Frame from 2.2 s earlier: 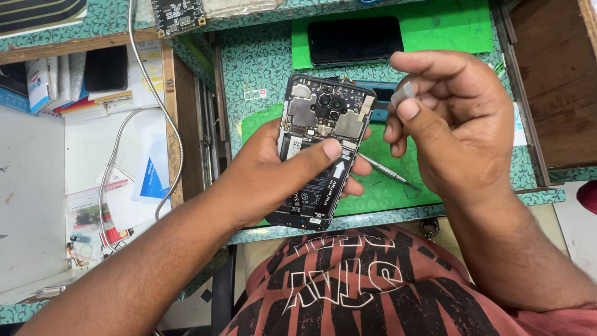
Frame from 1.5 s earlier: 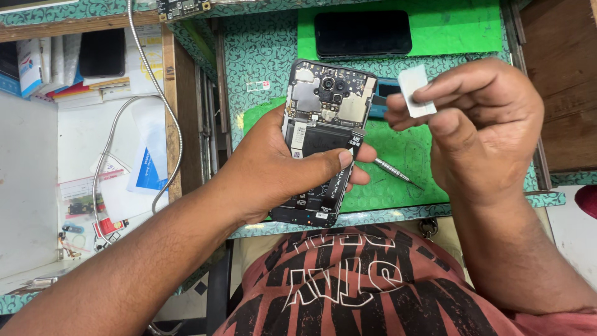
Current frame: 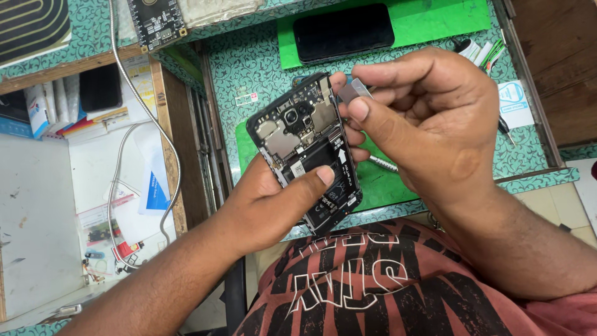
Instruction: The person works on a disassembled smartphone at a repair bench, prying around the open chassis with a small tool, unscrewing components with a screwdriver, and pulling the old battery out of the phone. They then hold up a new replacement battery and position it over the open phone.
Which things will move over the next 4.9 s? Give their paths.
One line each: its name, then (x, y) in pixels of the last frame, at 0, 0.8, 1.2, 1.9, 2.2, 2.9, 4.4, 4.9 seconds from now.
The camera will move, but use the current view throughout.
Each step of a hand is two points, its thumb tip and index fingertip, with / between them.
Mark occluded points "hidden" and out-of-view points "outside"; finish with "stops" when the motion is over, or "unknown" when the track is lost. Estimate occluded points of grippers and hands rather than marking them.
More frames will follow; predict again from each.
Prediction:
open smartphone with exposed board and battery: (307, 154) (318, 158) (318, 160) (319, 160) (319, 160) (319, 158) (308, 172) (309, 170)
small flat metal pry blade: (354, 92) (340, 102) (338, 102) (342, 99) (341, 98) (358, 97) (368, 99) (353, 100)
small black camera bracket: (298, 117) (298, 139) (304, 142) (306, 142) (307, 142) (312, 133) (304, 124) (305, 113)
left hand: (328, 171)/(347, 130) (339, 180)/(329, 105) (344, 184)/(337, 109) (347, 185)/(345, 109) (350, 182)/(345, 113) (342, 170)/(356, 113) (325, 178)/(350, 132) (322, 166)/(346, 129)
right hand: (361, 104)/(366, 74) (346, 118)/(367, 101) (344, 117)/(366, 106) (347, 117)/(370, 106) (347, 114)/(370, 105) (357, 102)/(359, 89) (367, 98)/(364, 88) (351, 101)/(343, 77)

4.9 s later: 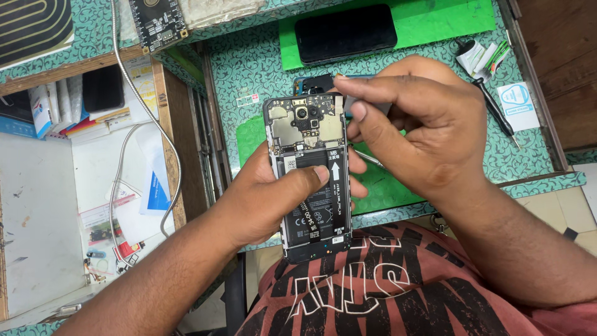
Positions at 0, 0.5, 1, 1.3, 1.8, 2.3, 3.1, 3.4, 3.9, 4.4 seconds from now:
open smartphone with exposed board and battery: (310, 175) (310, 173) (312, 169) (313, 169) (314, 171) (306, 166) (305, 163) (300, 166) (312, 166) (316, 166)
small flat metal pry blade: (355, 105) (376, 118) (379, 118) (377, 119) (376, 128) (394, 114) (394, 78) (388, 79) (350, 99) (353, 102)
small black camera bracket: (307, 117) (312, 119) (315, 115) (315, 116) (317, 118) (305, 108) (305, 106) (294, 109) (304, 128) (307, 134)
left hand: (323, 171)/(348, 133) (324, 171)/(344, 135) (325, 166)/(344, 127) (324, 166)/(345, 128) (324, 169)/(346, 136) (319, 158)/(332, 134) (317, 159)/(338, 119) (319, 165)/(331, 90) (327, 178)/(334, 96) (334, 178)/(351, 103)
right hand: (353, 106)/(345, 83) (348, 120)/(356, 110) (353, 126)/(361, 113) (353, 124)/(359, 93) (348, 125)/(355, 111) (366, 119)/(370, 112) (388, 91)/(384, 71) (394, 82)/(387, 57) (359, 108)/(371, 94) (359, 111)/(380, 98)

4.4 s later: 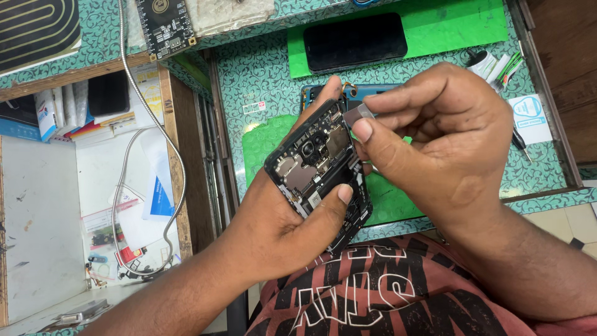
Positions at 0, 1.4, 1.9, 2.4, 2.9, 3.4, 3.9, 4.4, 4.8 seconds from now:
open smartphone with exposed board and battery: (323, 180) (325, 180) (327, 182) (326, 184) (326, 187) (327, 192) (330, 192) (331, 188) (332, 185)
small flat metal pry blade: (359, 116) (359, 123) (367, 125) (380, 125) (376, 133) (365, 130) (366, 130) (366, 130) (358, 128)
small black camera bracket: (313, 148) (319, 161) (323, 165) (323, 166) (321, 165) (318, 166) (321, 169) (325, 169) (328, 167)
left hand: (340, 192)/(357, 118) (348, 199)/(332, 94) (345, 205)/(337, 98) (343, 209)/(345, 102) (346, 204)/(346, 93) (346, 210)/(365, 132) (347, 211)/(348, 112) (350, 215)/(334, 103) (354, 218)/(335, 101)
right hand: (365, 125)/(386, 112) (363, 136)/(372, 112) (372, 134)/(373, 111) (372, 128)/(372, 115) (364, 139)/(381, 121) (371, 143)/(384, 124) (368, 140)/(386, 125) (365, 140)/(385, 126) (355, 137)/(378, 134)

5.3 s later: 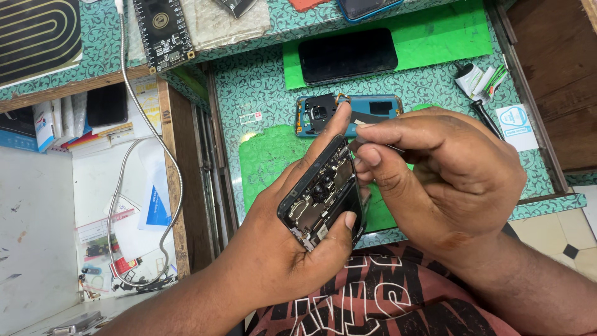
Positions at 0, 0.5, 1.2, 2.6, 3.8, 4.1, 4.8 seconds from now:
open smartphone with exposed board and battery: (324, 200) (324, 202) (317, 214) (304, 216) (317, 203) (317, 205) (323, 213)
small flat metal pry blade: (359, 143) (365, 145) (357, 133) (360, 147) (372, 173) (376, 176) (376, 176)
silver precision screwdriver: hidden hidden (386, 190) (386, 190) (386, 190) (387, 191) (432, 165)
small black camera bracket: (321, 186) (322, 187) (304, 159) (304, 152) (319, 149) (318, 150) (328, 162)
left hand: (345, 221)/(338, 115) (341, 224)/(339, 114) (337, 219)/(333, 103) (312, 218)/(344, 174) (325, 207)/(336, 145) (326, 208)/(337, 147) (337, 216)/(345, 146)
right hand: (364, 150)/(371, 128) (374, 153)/(380, 130) (377, 131)/(363, 114) (367, 145)/(359, 133) (373, 193)/(386, 179) (373, 193)/(391, 186) (379, 170)/(383, 159)

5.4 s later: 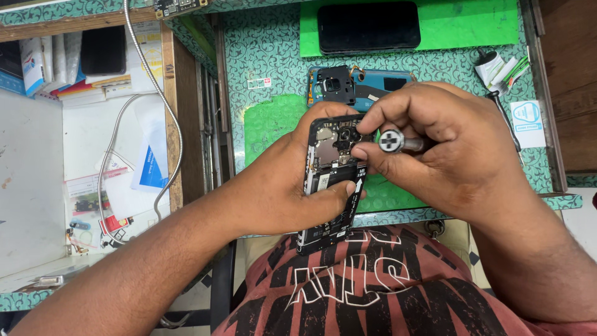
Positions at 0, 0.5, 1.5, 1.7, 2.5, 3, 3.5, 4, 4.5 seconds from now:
silver precision screwdriver: (409, 144) (407, 165) (408, 202) (410, 202) (424, 151) (419, 166) (432, 172) (484, 106) (415, 111)
small black camera bracket: (347, 138) (347, 134) (349, 144) (349, 143) (350, 140) (342, 126) (345, 131) (399, 107) (347, 125)
left hand: (345, 191)/(354, 114) (346, 192)/(358, 111) (348, 205)/(367, 124) (347, 203)/(365, 123) (350, 198)/(374, 122) (345, 185)/(363, 122) (343, 186)/(363, 125) (348, 184)/(366, 113) (353, 179)/(368, 118)
right hand: (360, 154)/(373, 128) (366, 163)/(380, 149) (360, 177)/(375, 165) (360, 177)/(375, 162) (370, 131)/(382, 118) (359, 160)/(369, 130) (388, 154)/(363, 132) (413, 106)/(413, 95) (359, 124)/(375, 122)

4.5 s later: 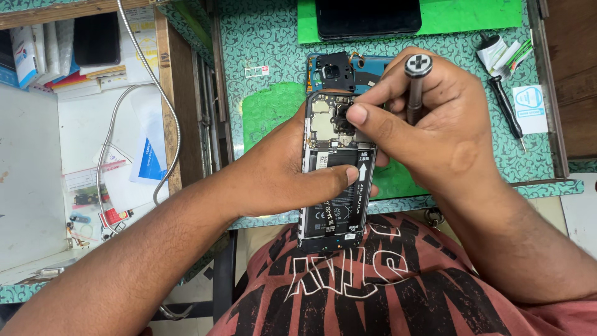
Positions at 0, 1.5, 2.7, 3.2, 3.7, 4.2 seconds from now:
open smartphone with exposed board and battery: (338, 170) (341, 164) (338, 165) (347, 173) (346, 190) (341, 188)
silver precision screwdriver: (415, 101) (413, 99) (412, 116) (408, 100) (410, 119) (401, 117)
small black camera bracket: (345, 116) (344, 110) (343, 109) (352, 125) (359, 145) (355, 142)
left hand: (352, 171)/(367, 108) (353, 163)/(359, 93) (354, 168)/(356, 93) (357, 149)/(371, 116) (344, 145)/(361, 140) (345, 144)/(358, 130)
right hand: (357, 115)/(374, 113) (351, 116)/(364, 99) (363, 117)/(368, 95) (368, 121)/(362, 96) (378, 142)/(370, 119) (372, 140)/(366, 120)

